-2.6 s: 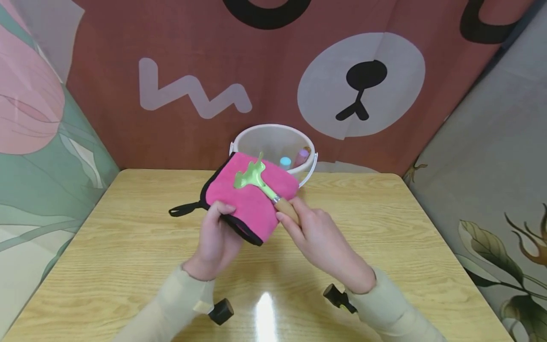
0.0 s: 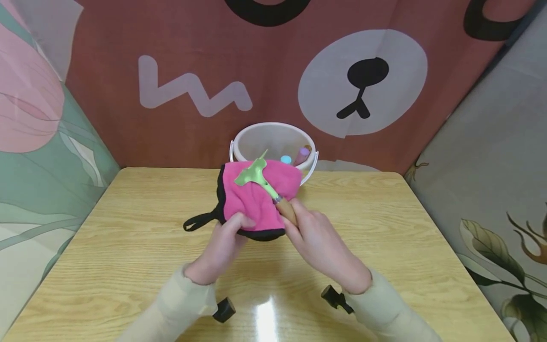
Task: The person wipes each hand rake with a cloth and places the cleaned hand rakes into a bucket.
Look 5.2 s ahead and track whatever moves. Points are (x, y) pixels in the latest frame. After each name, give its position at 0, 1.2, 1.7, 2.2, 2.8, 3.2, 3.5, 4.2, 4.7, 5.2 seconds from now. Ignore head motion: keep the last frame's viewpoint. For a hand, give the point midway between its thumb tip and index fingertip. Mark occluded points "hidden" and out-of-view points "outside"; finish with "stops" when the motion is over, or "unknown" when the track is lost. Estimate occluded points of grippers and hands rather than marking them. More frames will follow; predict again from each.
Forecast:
pink cloth with black trim: (254, 199) (232, 180) (233, 180) (233, 178) (239, 191) (248, 197) (254, 199) (228, 180) (221, 176) (231, 183)
green hand rake with wooden handle: (270, 190) (261, 204) (262, 202) (261, 198) (261, 194) (262, 191) (262, 190) (259, 197) (257, 205) (259, 208)
left hand: (256, 221) (227, 191) (227, 183) (223, 178) (229, 183) (243, 194) (255, 202) (219, 191) (207, 185) (224, 193)
right hand: (284, 219) (279, 232) (279, 228) (277, 225) (276, 222) (277, 219) (277, 217) (277, 226) (276, 232) (277, 233)

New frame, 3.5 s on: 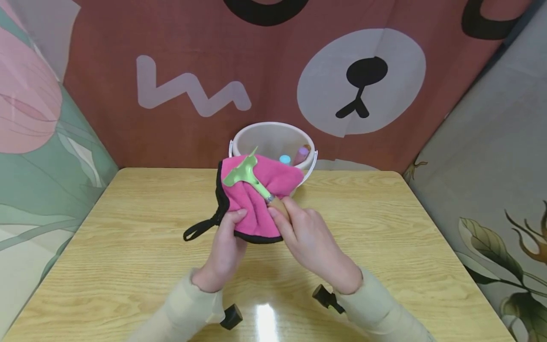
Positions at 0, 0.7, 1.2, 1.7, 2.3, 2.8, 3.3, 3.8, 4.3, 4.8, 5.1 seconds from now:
pink cloth with black trim: (253, 199) (227, 180) (220, 177) (230, 183) (226, 185) (235, 187) (253, 201) (242, 192) (229, 185) (223, 185) (219, 186)
green hand rake with wooden handle: (262, 190) (258, 197) (256, 205) (258, 208) (257, 204) (255, 198) (259, 193) (258, 195) (257, 202) (255, 207) (254, 209)
left hand: (254, 202) (218, 192) (206, 185) (223, 193) (215, 186) (221, 184) (245, 198) (244, 206) (227, 202) unknown
right hand: (276, 217) (277, 226) (275, 232) (276, 233) (275, 230) (273, 226) (276, 223) (274, 223) (274, 229) (273, 233) (274, 234)

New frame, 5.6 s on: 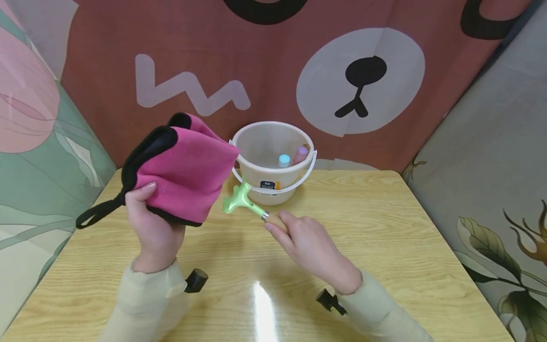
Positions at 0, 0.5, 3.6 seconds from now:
pink cloth with black trim: (179, 170) (149, 163) hidden
green hand rake with wooden handle: (256, 209) (264, 196) (267, 146)
left hand: (164, 172) (129, 168) unknown
right hand: (277, 232) (280, 221) (272, 141)

